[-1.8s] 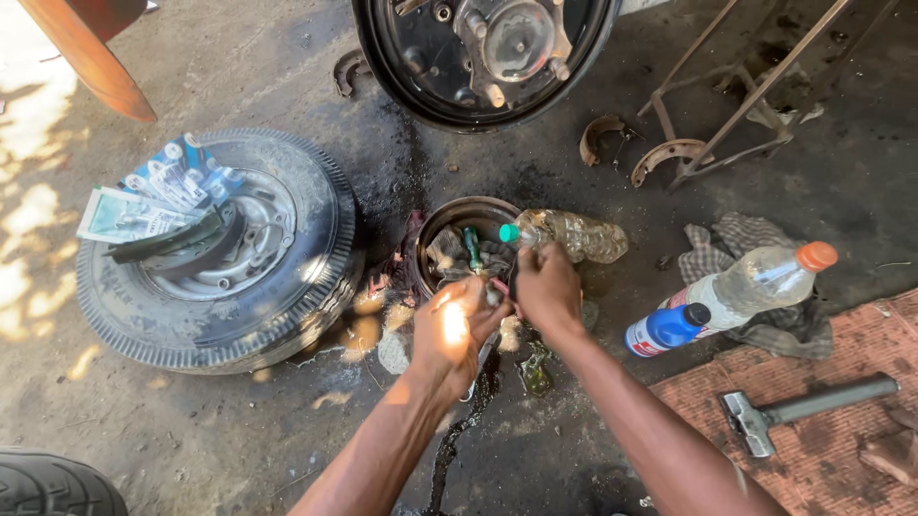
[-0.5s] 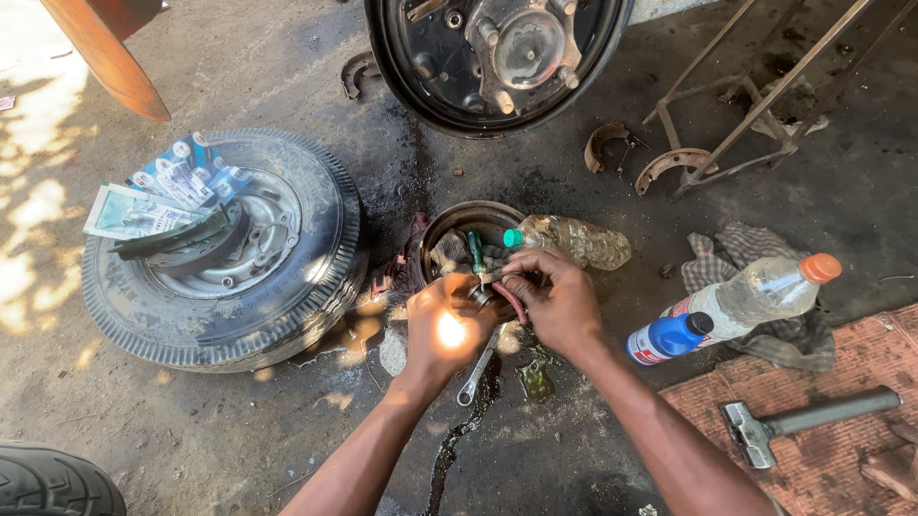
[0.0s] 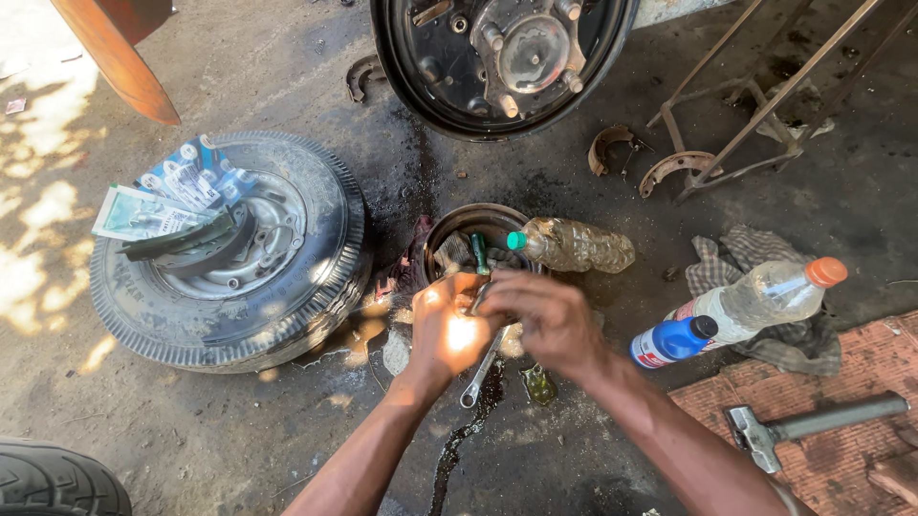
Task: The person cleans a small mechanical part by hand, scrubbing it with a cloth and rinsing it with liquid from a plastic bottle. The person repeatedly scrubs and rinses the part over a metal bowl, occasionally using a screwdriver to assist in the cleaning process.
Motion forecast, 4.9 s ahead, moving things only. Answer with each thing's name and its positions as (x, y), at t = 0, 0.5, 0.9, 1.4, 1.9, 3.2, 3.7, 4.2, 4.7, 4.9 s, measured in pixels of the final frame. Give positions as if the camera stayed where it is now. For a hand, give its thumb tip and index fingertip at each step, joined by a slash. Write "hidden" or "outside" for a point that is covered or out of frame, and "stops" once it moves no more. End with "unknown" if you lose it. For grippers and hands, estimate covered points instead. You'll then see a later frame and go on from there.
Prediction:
small metal brake piston: (475, 301) (489, 287) (486, 291) (479, 291) (476, 285) (467, 286) (470, 286) (465, 288) (476, 287) (483, 285)
dark piece of emery cloth: (483, 294) (502, 270) (500, 283) (499, 272) (497, 261) (478, 266) (477, 268) (475, 271) (490, 275) (501, 274)
left hand: (504, 311)/(491, 286) (499, 300)/(478, 275) (497, 306)/(476, 283) (491, 297)/(486, 283) (481, 294)/(469, 267) (484, 294)/(470, 282) (486, 291)/(469, 284) (477, 299)/(468, 283) (482, 299)/(465, 280) (492, 295)/(475, 273)
right hand: (525, 295)/(488, 301) (531, 284)/(501, 281) (527, 274)/(499, 283) (528, 294)/(496, 299) (524, 269)/(510, 254) (504, 281)/(481, 281) (514, 273)/(487, 281) (507, 277)/(473, 286) (510, 278)/(488, 285) (524, 271)/(499, 264)

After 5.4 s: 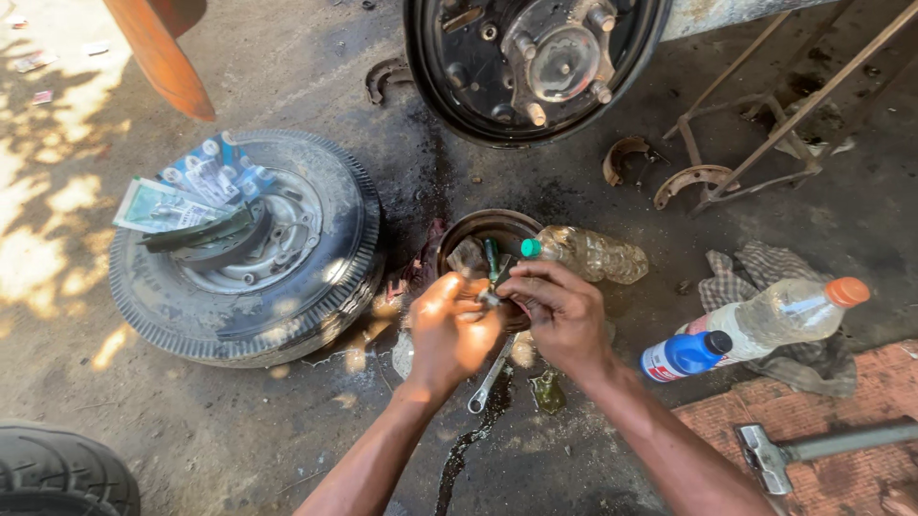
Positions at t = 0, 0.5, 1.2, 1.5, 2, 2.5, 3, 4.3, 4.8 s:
dark piece of emery cloth: (505, 277) (500, 295) (507, 281) (506, 281) (503, 281) (513, 274) (494, 275) (488, 271) (492, 283)
left hand: (494, 303)/(482, 290) (501, 305)/(482, 291) (501, 303)/(483, 294) (506, 304)/(480, 297) (496, 307)/(482, 298) (501, 303)/(486, 276) (475, 308)/(477, 283) (486, 302)/(476, 291) (493, 296)/(484, 290)
right hand: (526, 295)/(502, 286) (532, 302)/(502, 299) (538, 291)/(508, 280) (532, 286)/(505, 287) (534, 292)/(502, 287) (527, 280)/(518, 268) (505, 306)/(482, 297) (506, 294)/(481, 290) (514, 307)/(487, 295)

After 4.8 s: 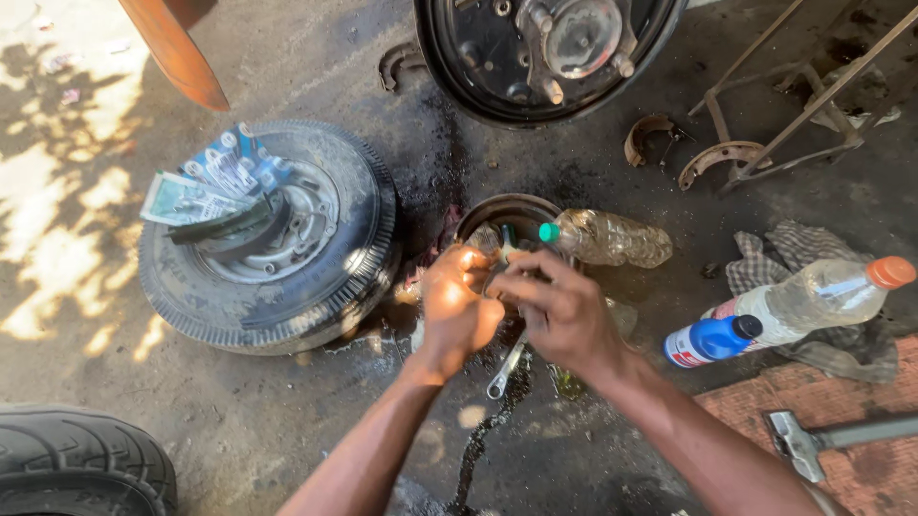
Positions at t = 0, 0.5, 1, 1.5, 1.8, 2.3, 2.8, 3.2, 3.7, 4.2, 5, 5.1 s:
small metal brake piston: hidden (509, 279) (502, 277) (495, 276) (491, 277) (493, 292) (508, 298) (516, 298) (525, 298) (501, 285) (507, 295) (505, 299)
dark piece of emery cloth: (502, 267) (521, 270) (537, 272) (552, 273) (542, 291) (533, 293) (524, 293) (523, 290) (532, 274) (548, 275) (529, 300) (525, 302)
left hand: (503, 280)/(494, 274) (513, 295)/(503, 273) (524, 294)/(505, 272) (490, 279)/(494, 257) (470, 269)/(501, 271) (487, 290)/(497, 290) (509, 291)/(517, 304) (518, 288)/(530, 294) (515, 289)/(528, 294) (488, 269)/(507, 284) (495, 278)/(509, 296) (495, 282)/(510, 299)
right hand: (524, 291)/(497, 279) (553, 274)/(530, 263) (530, 286)/(509, 292) (556, 262)/(548, 256) (541, 266)/(537, 266) (531, 272)/(525, 269) (528, 276)/(518, 281) (527, 268)/(523, 263) (531, 256)/(523, 262) (548, 255)/(541, 249) (524, 294)/(518, 289) (526, 303)/(516, 291)

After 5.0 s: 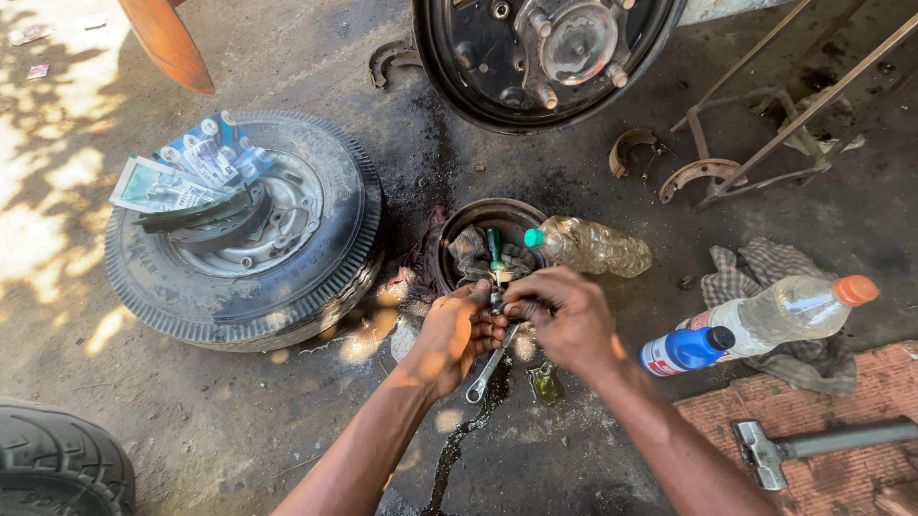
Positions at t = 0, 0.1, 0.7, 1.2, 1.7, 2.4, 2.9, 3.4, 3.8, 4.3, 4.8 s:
right hand: (513, 298)/(507, 294) (515, 308)/(505, 295) (536, 298)/(521, 292) (539, 290)/(518, 284) (531, 300)/(511, 291) (529, 299)/(512, 297) (532, 290)/(511, 287) (531, 297)/(516, 291) (540, 302)/(515, 297) (541, 290)/(523, 282) (538, 292)/(514, 293)

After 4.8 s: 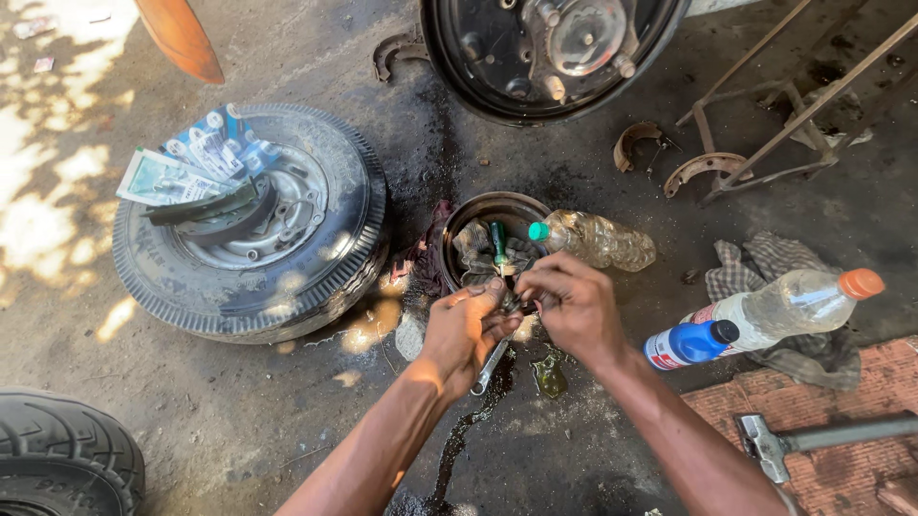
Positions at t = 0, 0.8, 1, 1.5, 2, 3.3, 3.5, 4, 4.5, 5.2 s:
small metal brake piston: (509, 300) (501, 297) (512, 300) (513, 293) (531, 284) (520, 284) stops
dark piece of emery cloth: (528, 295) (515, 299) (528, 295) (529, 296) (549, 286) (530, 299) (532, 308) (530, 298) (525, 296) (535, 278)
left hand: (494, 281)/(505, 290) (491, 271)/(505, 282) (501, 277)/(513, 287) (511, 283)/(514, 291) (524, 258)/(527, 269) (519, 278)/(507, 268) (520, 289)/(491, 269) (515, 281)/(484, 265) (514, 278)/(478, 265) (513, 285)/(503, 281)
right hand: (541, 285)/(517, 286) (543, 291)/(515, 294) (545, 284)/(526, 278) (540, 290)/(521, 285) (561, 277)/(543, 273) (530, 271)/(527, 276) (533, 276)/(529, 282) (533, 274)/(526, 279) (536, 273)/(533, 276) (538, 258)/(531, 262)

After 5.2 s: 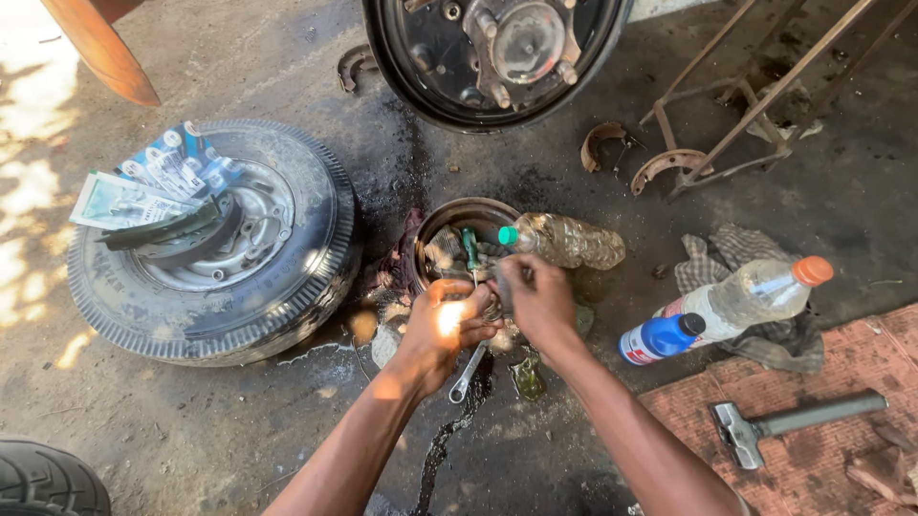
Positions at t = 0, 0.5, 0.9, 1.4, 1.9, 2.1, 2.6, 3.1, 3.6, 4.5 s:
small metal brake piston: (492, 291) (489, 296) (489, 296) (485, 298) (481, 299) (479, 300) (484, 311) (483, 304) stops
dark piece of emery cloth: (503, 285) (503, 300) (500, 296) (499, 295) (520, 291) (524, 303) (503, 314) (506, 304) (502, 308) (493, 305)
left hand: (481, 294)/(472, 290) (482, 290)/(487, 284) (485, 299)/(477, 289) (489, 301)/(488, 294) (459, 290)/(470, 287) (468, 287)/(473, 287) (480, 297)/(486, 297) (468, 292)/(479, 290) stops
right hand: (505, 265)/(499, 269) (511, 279)/(501, 288) (507, 280)/(507, 282) (509, 283)/(505, 291) (531, 274)/(522, 275) (521, 294)/(514, 291) (523, 317)/(486, 311) (512, 296)/(495, 293) (514, 306)/(491, 294) (505, 299)/(487, 298)

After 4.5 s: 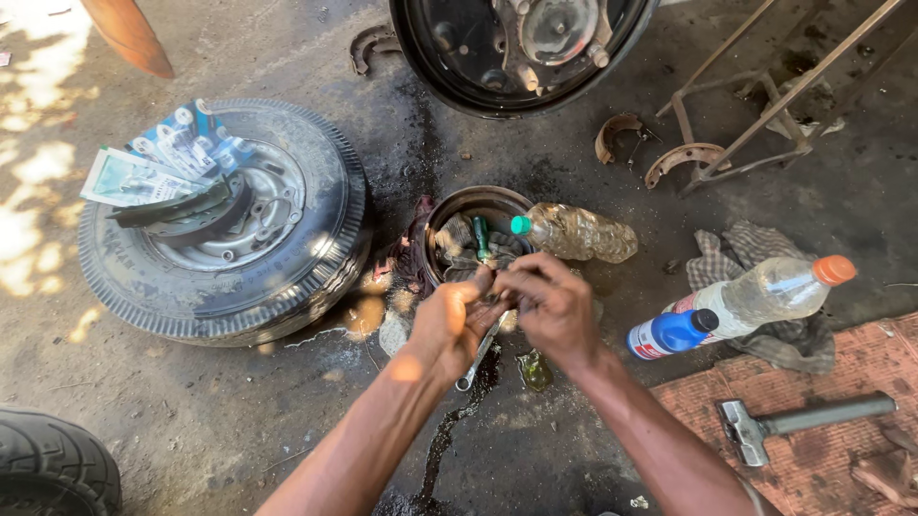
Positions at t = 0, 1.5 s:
dark piece of emery cloth: (506, 291) (502, 272)

